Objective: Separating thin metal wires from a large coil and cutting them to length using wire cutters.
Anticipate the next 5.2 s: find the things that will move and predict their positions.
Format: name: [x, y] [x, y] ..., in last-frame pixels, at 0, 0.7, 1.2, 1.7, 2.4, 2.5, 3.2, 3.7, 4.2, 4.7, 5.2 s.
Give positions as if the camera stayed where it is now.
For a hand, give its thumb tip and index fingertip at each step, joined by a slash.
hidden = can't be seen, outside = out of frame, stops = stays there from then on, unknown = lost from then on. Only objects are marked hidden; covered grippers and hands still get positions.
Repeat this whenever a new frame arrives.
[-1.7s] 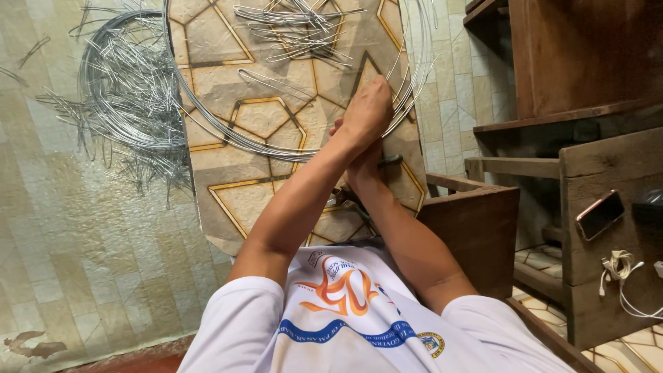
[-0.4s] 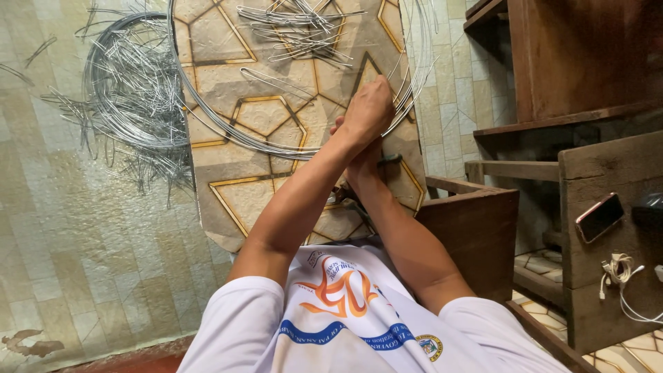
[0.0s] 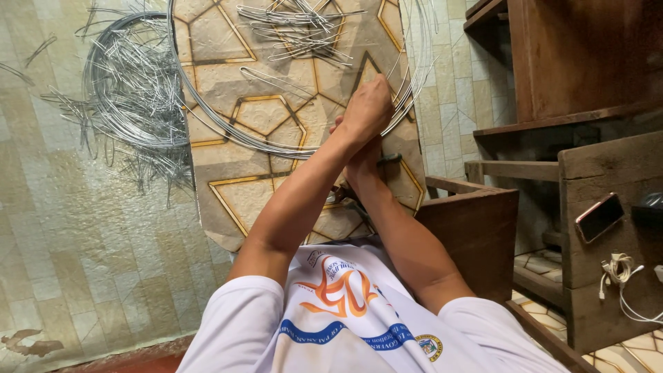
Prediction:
large silver wire coil: [300, 52] [301, 51] [303, 56] [302, 56] [303, 67] stops
left hand: [387, 103]/[381, 94] [366, 115]/[365, 105] [357, 142]/[361, 135] [346, 154]/[347, 146] [317, 171]/[314, 163] [311, 173]/[308, 164] [285, 162]/[283, 157] [318, 134]/[316, 131] [319, 142]/[312, 137] [318, 140]/[313, 134] [279, 102]/[256, 78]
right hand: [321, 135]/[326, 121] [370, 147]/[375, 135] [347, 213]/[344, 193] [381, 152]/[377, 119] [356, 160]/[364, 157] [348, 165]/[357, 161] [327, 166]/[326, 155] [324, 134]/[325, 129] [323, 136]/[325, 131] [323, 135]/[321, 128] [333, 128]/[333, 126]

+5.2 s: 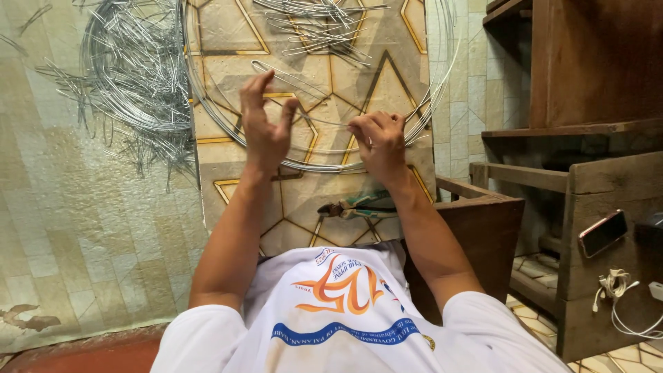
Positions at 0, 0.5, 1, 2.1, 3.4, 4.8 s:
left hand: [295, 100]/[272, 72] [298, 111]/[294, 105] [310, 120]/[308, 115] [323, 124]/[320, 117] [322, 127]/[320, 121] [307, 116]/[304, 108]
right hand: [348, 128]/[349, 127] [349, 128]/[352, 127] [335, 133]/[343, 127] [342, 128]/[343, 126] stops

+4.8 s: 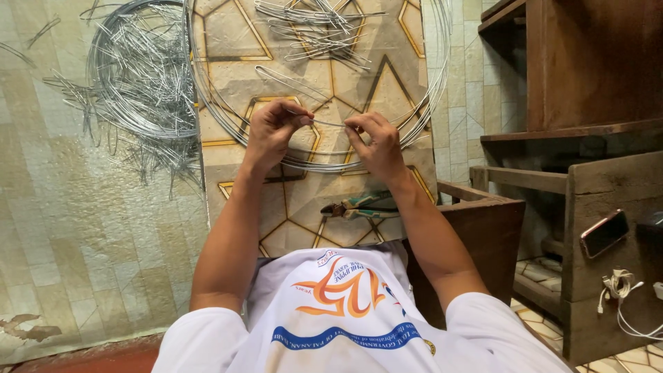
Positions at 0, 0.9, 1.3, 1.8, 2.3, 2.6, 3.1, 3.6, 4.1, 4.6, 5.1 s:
green-handled wire cutters: [359, 208] [359, 208] [359, 208] [359, 208] [359, 208] [359, 208] [359, 208] [359, 208] [359, 208] [362, 209] [372, 192]
left hand: [311, 119]/[307, 111] [308, 121]/[304, 113] [297, 113]/[295, 111] [293, 113]/[291, 109] [294, 108]/[291, 95] [330, 127]/[331, 121] [328, 133]/[324, 133] [324, 133]/[319, 136] [265, 119]/[268, 118] [299, 124]/[302, 123] [322, 138]/[325, 135]
right hand: [346, 127]/[345, 123] [346, 127]/[344, 118] [345, 128]/[347, 117] [341, 132]/[343, 128] [347, 127]/[343, 124] [339, 132]/[335, 127] [384, 106]/[417, 77] [462, 57]/[449, 61] [410, 132]/[421, 142] [363, 227]/[366, 190] [373, 192]/[370, 205]

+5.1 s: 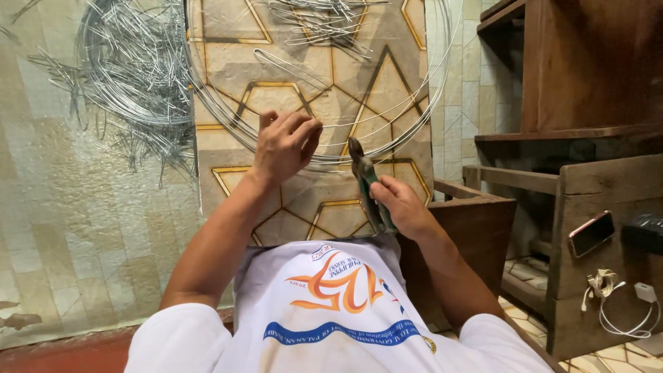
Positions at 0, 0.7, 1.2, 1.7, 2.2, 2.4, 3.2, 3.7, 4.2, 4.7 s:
large silver wire coil: [316, 57] [312, 59] [313, 58] [312, 57] [311, 49] [313, 44] [313, 47] [314, 58] [316, 52] [322, 36]
green-handled wire cutters: [369, 183] [361, 175] [358, 175] [359, 175] [363, 177] [367, 177] [382, 172] stops
left hand: [319, 128]/[323, 125] [322, 130]/[326, 129] [323, 131]/[325, 129] [325, 132]/[326, 130] [335, 145]/[333, 145] [338, 146]/[337, 147] [352, 149]/[352, 147] [353, 146]/[349, 146] [354, 151]/[366, 132] [345, 158]/[371, 144]
right hand: [369, 185]/[365, 198] [360, 164]/[357, 181] [358, 169]/[356, 184] [356, 177]/[351, 186] [363, 182]/[359, 175] [366, 183]/[362, 174] [361, 198]/[383, 197] [365, 184]/[385, 196] [365, 185]/[384, 195] [365, 194]/[384, 193]

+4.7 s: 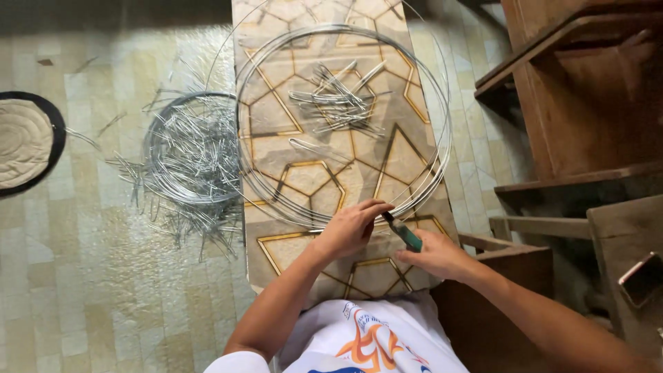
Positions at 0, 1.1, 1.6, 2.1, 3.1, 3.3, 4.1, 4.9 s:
large silver wire coil: [343, 127] [339, 138] [336, 149] [336, 147] [344, 140] [346, 140] [346, 142] [340, 138]
green-handled wire cutters: [405, 234] [415, 238] [414, 237] [413, 262] [393, 261] stops
hairpin-shaped wire piece: [317, 150] [317, 150] [317, 150] [317, 150] [317, 150] [317, 150] [353, 188] [350, 183]
left hand: [371, 223]/[393, 208] [383, 222]/[407, 204] [383, 221]/[407, 203] [378, 219]/[403, 203] [377, 160]/[397, 155] [365, 142]/[371, 135] [344, 188]/[346, 184] [334, 178]/[332, 169]
right hand: [394, 254]/[411, 252] [401, 266]/[422, 260] [402, 253]/[425, 258] [419, 277]/[422, 249] [404, 203]/[400, 198] [406, 202]/[401, 198] [378, 184]/[372, 174] [373, 191]/[371, 177]

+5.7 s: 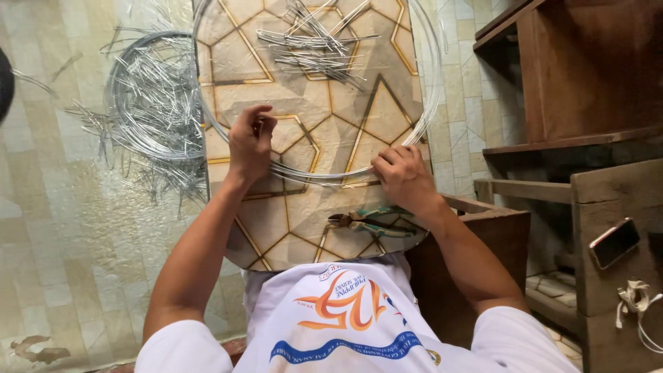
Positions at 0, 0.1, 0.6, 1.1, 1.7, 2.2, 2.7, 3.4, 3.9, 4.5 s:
large silver wire coil: [318, 78] [320, 77] [328, 85] [316, 94] [306, 97] stops
hairpin-shaped wire piece: [285, 117] [276, 105] [244, 71] [218, 50] [298, 119] [321, 134] [320, 125] [314, 137] stops
left hand: [272, 119]/[268, 107] [262, 110]/[258, 97] [229, 67]/[220, 53] [195, 43]/[188, 33] [286, 117]/[274, 107] [307, 133]/[302, 125] [301, 132]/[293, 120] stops
right hand: [371, 168]/[377, 169] [365, 173]/[371, 174] [315, 194]/[324, 193] [257, 199]/[268, 199] [304, 179]/[294, 172] [338, 143]/[337, 139] [341, 140]/[339, 138] [339, 142]/[336, 140] [335, 144]/[334, 142] [334, 145]/[332, 143]

